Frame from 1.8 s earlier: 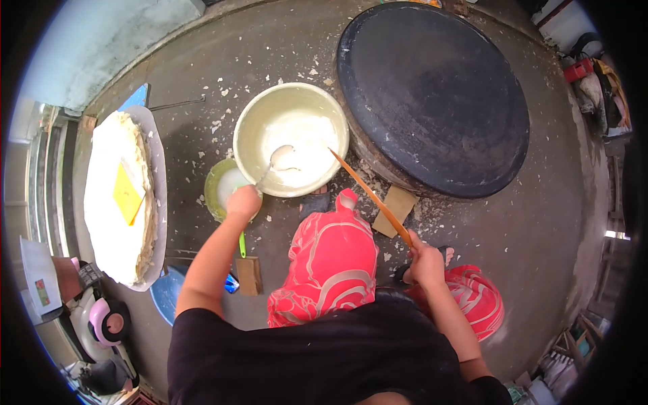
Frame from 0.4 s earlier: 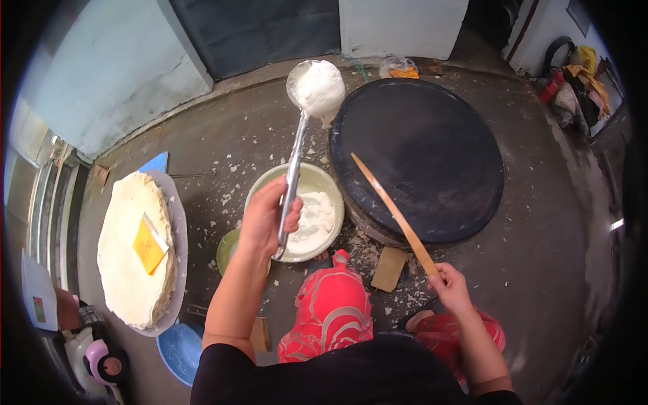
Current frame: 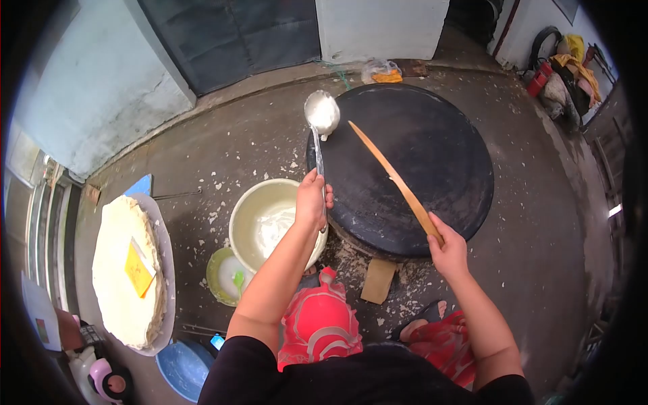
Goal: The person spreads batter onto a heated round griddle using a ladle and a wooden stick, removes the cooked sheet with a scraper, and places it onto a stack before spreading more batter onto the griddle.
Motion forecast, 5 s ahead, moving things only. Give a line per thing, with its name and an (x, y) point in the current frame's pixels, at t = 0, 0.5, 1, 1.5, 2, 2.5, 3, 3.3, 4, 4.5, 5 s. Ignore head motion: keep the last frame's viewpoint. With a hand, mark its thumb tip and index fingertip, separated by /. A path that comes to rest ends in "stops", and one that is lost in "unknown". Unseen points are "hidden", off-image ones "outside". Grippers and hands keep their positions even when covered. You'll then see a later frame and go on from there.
metal ladle: (318, 147) (318, 146) (318, 106) (288, 167) (270, 244) stops
flat wooden spreading stick: (398, 182) (373, 173) (367, 184) (369, 142) (357, 153) (385, 127) (365, 135) (369, 145) (383, 143) (433, 121) (445, 147)
left hand: (321, 177)/(323, 168) (321, 188)/(314, 176) (310, 134)/(325, 128) (276, 206)/(291, 193) (267, 265)/(275, 257) stops
right hand: (432, 236)/(433, 214) (405, 218)/(402, 197) (415, 222)/(404, 203) (400, 186)/(395, 165) (397, 187)/(391, 168) (402, 167)/(401, 148) (394, 169)/(393, 151) (400, 179)/(399, 159) (407, 182)/(413, 159) (432, 160)/(440, 141) (440, 183)/(453, 162)

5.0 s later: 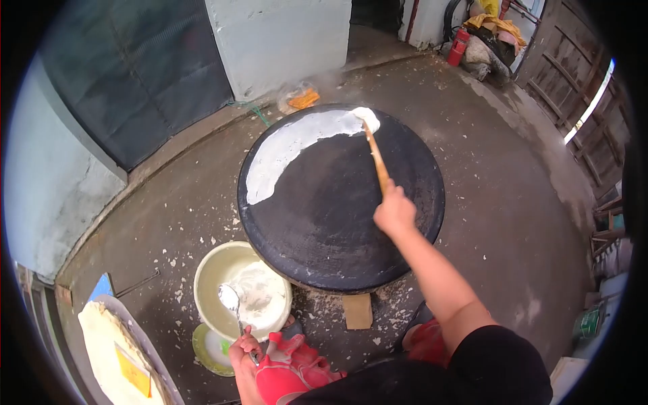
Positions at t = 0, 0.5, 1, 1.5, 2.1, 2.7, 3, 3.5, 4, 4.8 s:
metal ladle: (238, 317) (234, 319) (212, 332) (227, 327) (225, 331) (227, 333) (227, 334) (223, 340) (218, 344) (211, 350)
flat wooden spreading stick: (379, 164) (397, 163) (411, 151) (376, 161) (359, 170) (359, 188) (344, 201) (317, 230) (319, 254) (271, 270)
left hand: (242, 334)/(247, 328) (239, 337)/(243, 330) (219, 357)/(224, 346) (232, 352)/(240, 342) (232, 355)/(241, 347) (233, 357)/(243, 349) (232, 358)/(242, 350) (230, 362)/(240, 353) unknown
right hand: (384, 203)/(392, 176) (417, 200)/(416, 187) (427, 174)/(420, 166) (399, 182)/(391, 174) (383, 193)/(378, 184) (382, 209)/(376, 200) (374, 221)/(366, 212) (350, 244)/(342, 234) (353, 276)/(347, 265) (277, 296)/(279, 267)

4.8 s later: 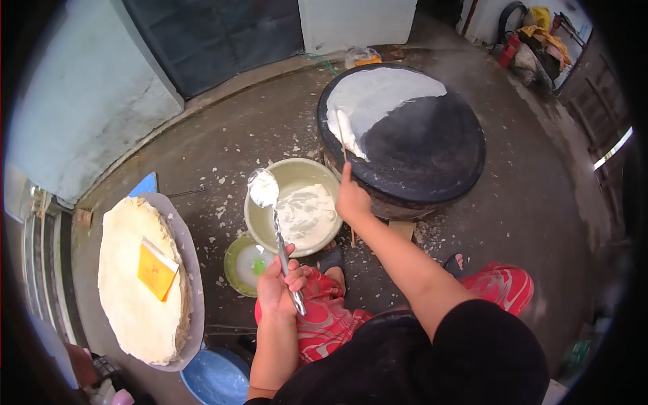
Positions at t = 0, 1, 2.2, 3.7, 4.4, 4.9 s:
metal ladle: (276, 225) (275, 230) (294, 230) (327, 205) (337, 189) (341, 184)
flat wooden spreading stick: (346, 167) (350, 193) (412, 189) (458, 188) (480, 132) (466, 122)
left hand: (276, 257)/(289, 247) (275, 260)/(290, 250) (287, 254)/(302, 247) (319, 228)/(334, 222) (331, 212)/(344, 205) (335, 205)/(348, 199)
right hand: (345, 194)/(353, 166) (352, 226)/(366, 197) (418, 233)/(419, 206) (483, 213)/(481, 196) (495, 163)/(491, 150) (489, 145)/(483, 133)

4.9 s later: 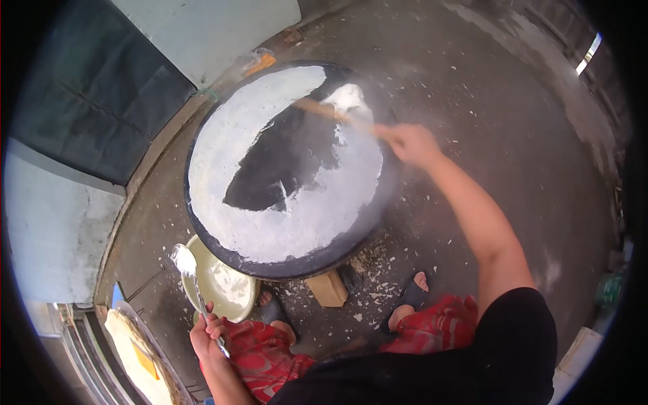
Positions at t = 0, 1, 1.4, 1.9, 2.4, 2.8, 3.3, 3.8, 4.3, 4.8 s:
metal ladle: (197, 291) (196, 287) (191, 296) (186, 308) (182, 314) (181, 316) stops
flat wooden spreading stick: (349, 120) (356, 99) (354, 110) (345, 135) (287, 165) (287, 179) (302, 205) (274, 205) (280, 207) (306, 207)
left hand: (198, 313)/(208, 304) (197, 313)/(206, 302) (194, 322)/(203, 312) (191, 330)/(198, 322) (190, 336)/(196, 328) (189, 337)/(195, 330) stops
right hand: (402, 138)/(384, 125) (383, 116)/(374, 102) (369, 129)/(361, 122) (366, 158)/(362, 149) (326, 181)/(321, 171) (316, 190)/(310, 180) (319, 219)/(309, 204) (308, 243)/(296, 224) (318, 236)/(306, 216) (336, 231)/(327, 214)

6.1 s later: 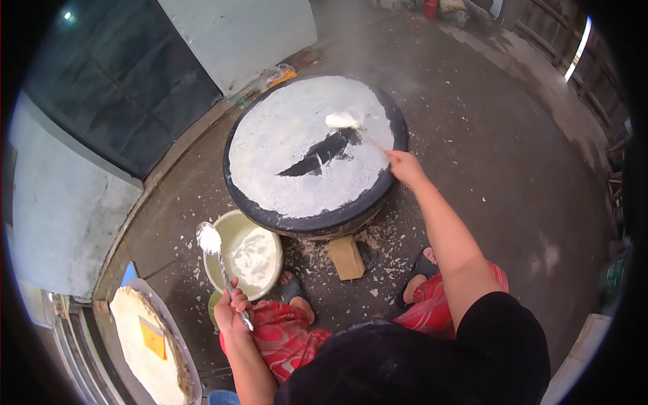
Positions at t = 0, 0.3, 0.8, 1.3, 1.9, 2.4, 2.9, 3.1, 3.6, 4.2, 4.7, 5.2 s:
metal ladle: (223, 267) (222, 270) (221, 271) (221, 274) (222, 275) (222, 272) (224, 270) (229, 262) (262, 249) (286, 209) (260, 217) (207, 281)
flat wooden spreading stick: (379, 147) (381, 151) (331, 177) (300, 204) (356, 177) (381, 172) (381, 175) (378, 182) (350, 206) (348, 210) (376, 209) (372, 206)
left hand: (224, 288)/(234, 279) (223, 292)/(233, 283) (222, 294)/(231, 286) (221, 297)/(230, 289) (222, 298)/(231, 291) (223, 296)/(233, 288) (225, 294)/(235, 286) (229, 291)/(241, 284) (259, 286)/(270, 284) (293, 248)/(300, 247) (243, 266)/(261, 253) (202, 302)/(213, 297)
right hand: (396, 157)/(390, 152) (394, 166)/(390, 158) (353, 187)/(348, 181) (340, 226)/(325, 210) (376, 212)/(368, 193) (394, 209)/(395, 190) (411, 198)/(404, 189) (398, 201)/(392, 191) (377, 223)/(369, 213) (362, 237)/(359, 224) (368, 219)/(368, 208) (378, 231)/(379, 197)

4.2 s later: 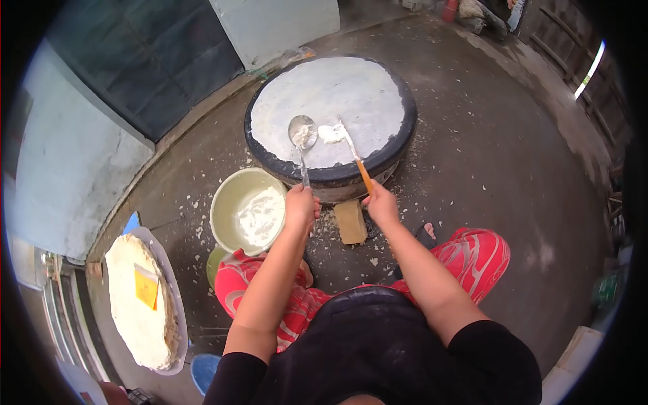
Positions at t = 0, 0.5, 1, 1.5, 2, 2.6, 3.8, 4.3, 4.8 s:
metal ladle: (303, 159) (281, 154) (214, 223) (231, 243) (241, 239) (249, 237) (243, 231) stops
flat wooden spreading stick: (359, 164) (385, 165) (383, 157) (402, 139) (406, 140) (356, 133) (321, 142) (358, 121) (357, 131)
left hand: (308, 187)/(314, 189) (264, 185)/(283, 173) (207, 240)/(220, 236) (224, 260)/(226, 261) (234, 253)/(238, 255) (231, 261)/(241, 258) (236, 281)/(217, 267) stops
right hand: (371, 191)/(368, 179) (377, 173)/(378, 164) (387, 180)/(389, 151) (405, 151)/(406, 137) (407, 155)/(404, 144) (370, 157)/(366, 140) (340, 153)/(333, 144) (371, 136)/(367, 129) (372, 144)/(366, 135)

